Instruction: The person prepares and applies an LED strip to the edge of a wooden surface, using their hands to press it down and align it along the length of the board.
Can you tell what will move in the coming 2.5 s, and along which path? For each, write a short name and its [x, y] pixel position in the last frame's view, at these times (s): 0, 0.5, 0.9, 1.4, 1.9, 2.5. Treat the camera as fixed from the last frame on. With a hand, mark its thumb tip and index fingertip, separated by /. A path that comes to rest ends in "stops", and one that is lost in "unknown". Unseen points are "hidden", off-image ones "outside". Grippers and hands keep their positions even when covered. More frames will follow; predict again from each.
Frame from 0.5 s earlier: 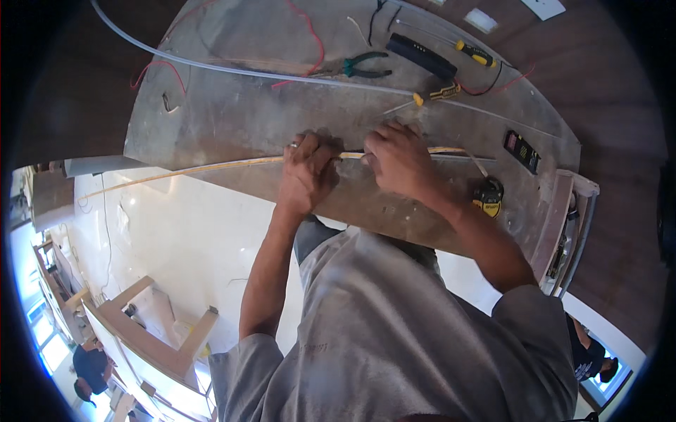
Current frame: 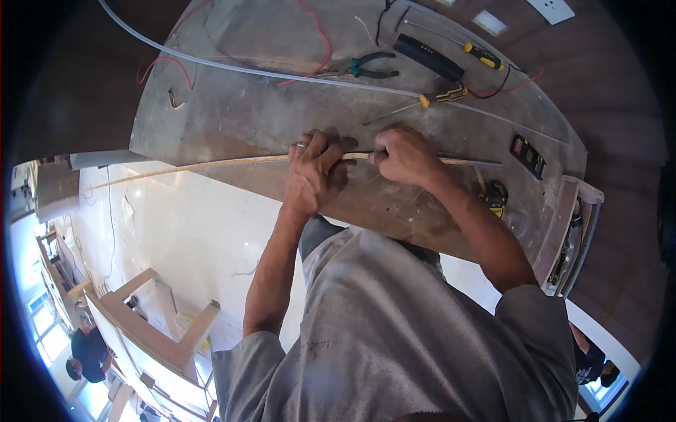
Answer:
yellow-white LED strip: [279, 158] [285, 159] [272, 155] [235, 154] [237, 153] [287, 147]
left hand: [341, 163]/[351, 142] [345, 167]/[351, 157] [340, 165]/[340, 146] [349, 152]/[352, 138] [344, 150]/[348, 135] [378, 162]/[379, 139]
right hand: [372, 155]/[383, 151] [375, 159]/[385, 151] [377, 157]/[368, 147] [373, 147]/[381, 146] [377, 148]/[383, 146] [398, 150]/[394, 144]

